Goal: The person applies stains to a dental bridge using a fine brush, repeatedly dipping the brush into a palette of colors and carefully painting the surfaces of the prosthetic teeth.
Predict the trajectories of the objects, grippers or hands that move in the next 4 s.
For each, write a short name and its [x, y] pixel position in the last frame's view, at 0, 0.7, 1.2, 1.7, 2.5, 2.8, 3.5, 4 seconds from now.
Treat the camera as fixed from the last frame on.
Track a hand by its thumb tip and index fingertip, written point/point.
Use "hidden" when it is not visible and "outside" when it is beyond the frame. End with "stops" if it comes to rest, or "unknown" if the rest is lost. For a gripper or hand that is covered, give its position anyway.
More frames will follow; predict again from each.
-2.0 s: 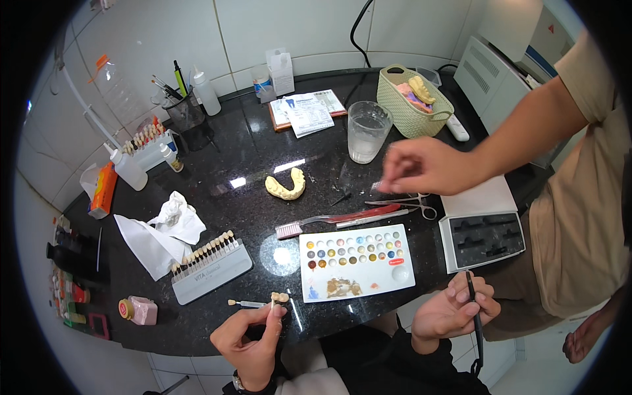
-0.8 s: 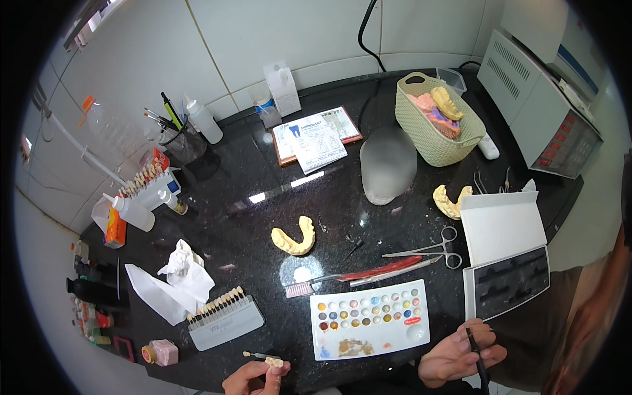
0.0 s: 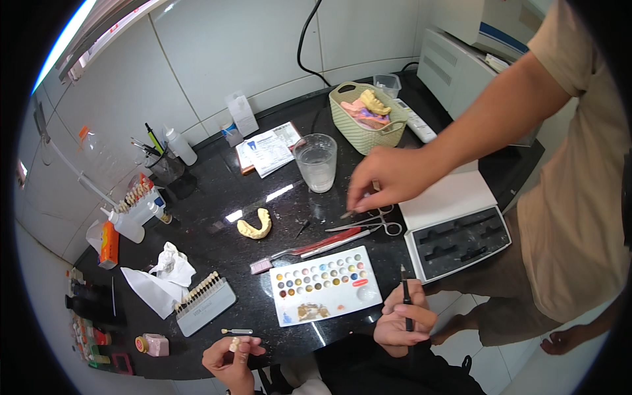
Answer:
dental bridge on a holding stick: [235, 344] [232, 337] [234, 337] [242, 325] [243, 328] [235, 335] [359, 393] outside
black brush handle: [409, 316] [413, 312] [426, 313] [424, 311] [422, 316] [416, 315] [369, 342] [385, 351]
black detachable brush tip: [403, 273] [407, 272] [432, 288] [432, 264] [412, 268] [409, 257] [401, 293] [407, 318]
left hand: [240, 341]/[239, 339] [235, 335]/[235, 333] [242, 336]/[240, 331] [245, 329]/[245, 327] [248, 330]/[249, 326] [247, 340]/[248, 335] outside outside
right hand: [424, 337]/[399, 307] [427, 323]/[403, 307] [434, 334]/[417, 316] [436, 318]/[420, 298] [435, 309]/[425, 290] [412, 300]/[409, 286] [366, 343]/[357, 336] [402, 341]/[408, 322]

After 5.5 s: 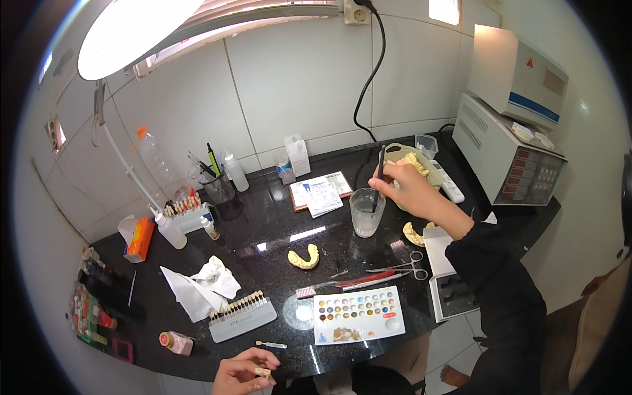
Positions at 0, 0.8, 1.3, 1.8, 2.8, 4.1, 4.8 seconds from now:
dental bridge on a holding stick: [263, 372] [242, 363] [287, 340] [238, 368] [197, 283] [207, 280] [372, 384]
black brush handle: [380, 173] [372, 178] [536, 170] [509, 205] [248, 239] [250, 247] [463, 371]
black detachable brush tip: [374, 205] [370, 209] [508, 178] [482, 223] [234, 274] [237, 279] [434, 333]
left hand: [269, 388]/[271, 375] [250, 377]/[251, 367] [297, 355]/[298, 340] [248, 381]/[248, 368] [196, 294]/[205, 291] [204, 289]/[210, 290] outside
right hand: [373, 183]/[379, 183] [364, 185]/[375, 189] [550, 159]/[540, 161] [525, 186]/[514, 197] [242, 236]/[244, 247] [244, 249]/[245, 256] [448, 379]/[442, 371]

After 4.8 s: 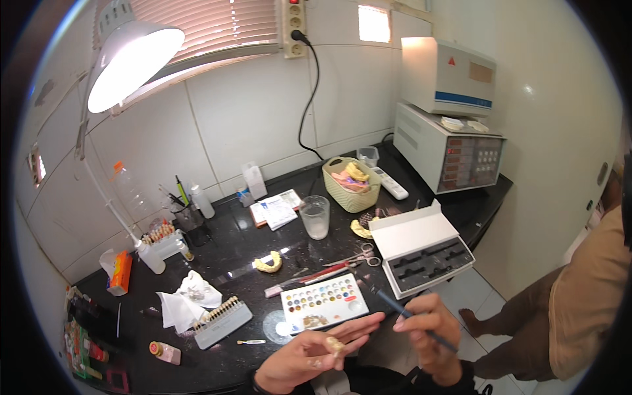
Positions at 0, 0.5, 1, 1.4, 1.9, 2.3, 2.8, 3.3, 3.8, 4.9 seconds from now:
dental bridge on a holding stick: [335, 345] [393, 347] [414, 343] [423, 341] [414, 338] [354, 321] [309, 306] [287, 307] [274, 336] [331, 353]
black brush handle: [420, 323] [377, 342] [391, 354] [396, 342] [391, 326] [346, 306] [306, 291] hidden hidden [294, 333]
black detachable brush tip: [379, 292] [367, 316] [386, 305] [406, 298] [473, 245] [495, 246] [453, 253] [451, 256] hidden hidden
left hand: [334, 359]/[339, 370] [385, 358]/[390, 364] [406, 358]/[410, 357] [414, 352]/[418, 355] [406, 352]/[411, 348] [355, 333]/[354, 339] [313, 317]/[312, 328] [288, 320]/[294, 322] [275, 350]/[280, 350] [323, 367]/[327, 357]
right hand: [407, 332]/[399, 327] [372, 367]/[376, 361] [433, 331]/[428, 324] [409, 310]/[392, 315] [472, 254]/[465, 249] [495, 254]/[491, 248] [459, 256]/[458, 249] [462, 259]/[459, 251] [353, 274]/[354, 260] [298, 279]/[295, 276]

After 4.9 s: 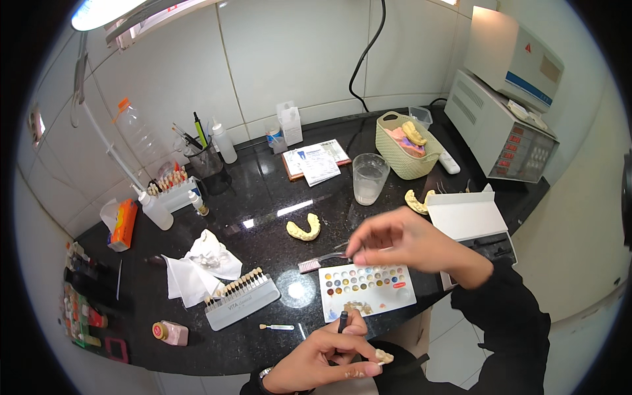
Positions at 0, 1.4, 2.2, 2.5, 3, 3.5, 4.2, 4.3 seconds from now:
dental bridge on a holding stick: [384, 356] [428, 326] [323, 343] [340, 337] [351, 344] [343, 334] hidden hidden
black brush handle: [342, 328] [403, 317] [477, 293] [456, 270] [466, 277] [448, 254] [438, 253] [438, 253]
fine black detachable brush tip: [354, 253] [389, 290] [456, 287] [433, 268] [421, 275] [396, 252] [385, 262] [385, 262]
left hand: [373, 372]/[377, 360] [433, 349]/[428, 352] [334, 355]/[334, 341] [345, 336]/[343, 333] [342, 338]/[340, 332] [338, 330]/[335, 323] [343, 338]/[341, 326] [343, 338]/[341, 325]
right hand: [359, 264]/[352, 257] [411, 373]/[423, 345] [495, 287]/[479, 283] [464, 264]/[453, 263] [441, 278]/[437, 271] [408, 260]/[409, 253] [392, 268]/[396, 262] [393, 266]/[397, 261]

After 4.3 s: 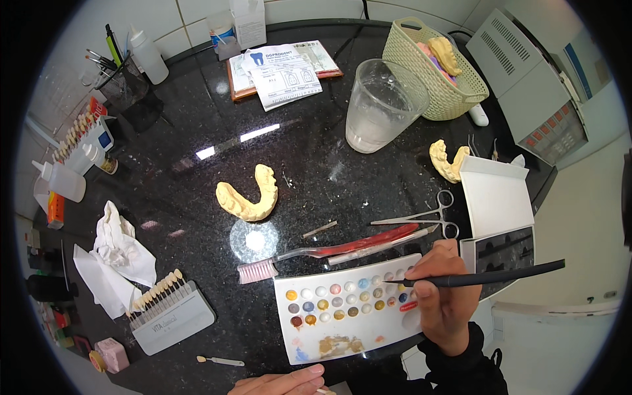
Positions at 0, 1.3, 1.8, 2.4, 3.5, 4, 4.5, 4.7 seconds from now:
dental bridge on a holding stick: hidden outside outside [117, 354] outside outside outside outside
black brush handle: [484, 277] [415, 55] [461, 37] [166, 190] [563, 266] [495, 257] [474, 249] [473, 246]
fine black detachable brush tip: [397, 282] [385, 106] [404, 82] [145, 249] [479, 303] [416, 272] [391, 278] [390, 276]
left hand: [318, 389]/[315, 382] [310, 390]/[307, 386] outside/[303, 390] [132, 370]/[122, 351] outside [290, 390]/[288, 384] [286, 385]/[281, 380] [286, 385]/[283, 380]
right hand: [406, 283]/[412, 273] [396, 91]/[402, 92] [434, 47]/[431, 58] [150, 213]/[158, 218] [570, 267]/[534, 272] [453, 267]/[447, 257] [392, 277]/[409, 269] [390, 276]/[407, 267]

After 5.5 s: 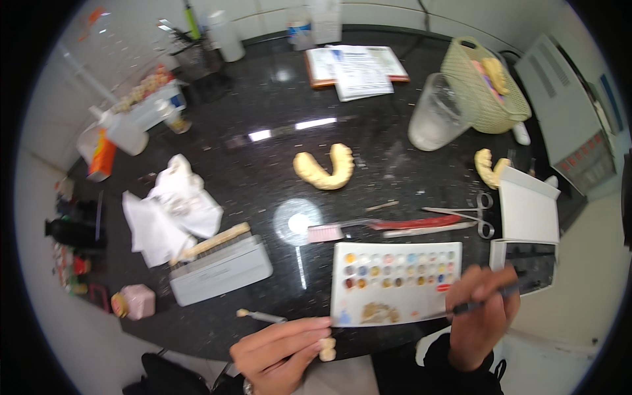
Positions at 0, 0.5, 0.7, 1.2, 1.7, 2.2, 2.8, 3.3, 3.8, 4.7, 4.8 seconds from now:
black brush handle: [489, 295] [427, 359] [430, 355] [432, 364] [433, 362] [434, 356] [435, 352] stops
fine black detachable brush tip: [439, 314] [371, 360] [356, 355] stops
left hand: [322, 334]/[320, 326] [315, 343]/[312, 333] [314, 344]/[312, 334] [315, 341]/[311, 332] [316, 343]/[312, 332] stops
right hand: [489, 298]/[471, 288] [410, 368]/[402, 348] [384, 368]/[387, 347] [373, 370]/[388, 359] [370, 368]/[382, 357] [369, 370]/[383, 351] [370, 366]/[384, 348] [376, 368]/[389, 347] stops

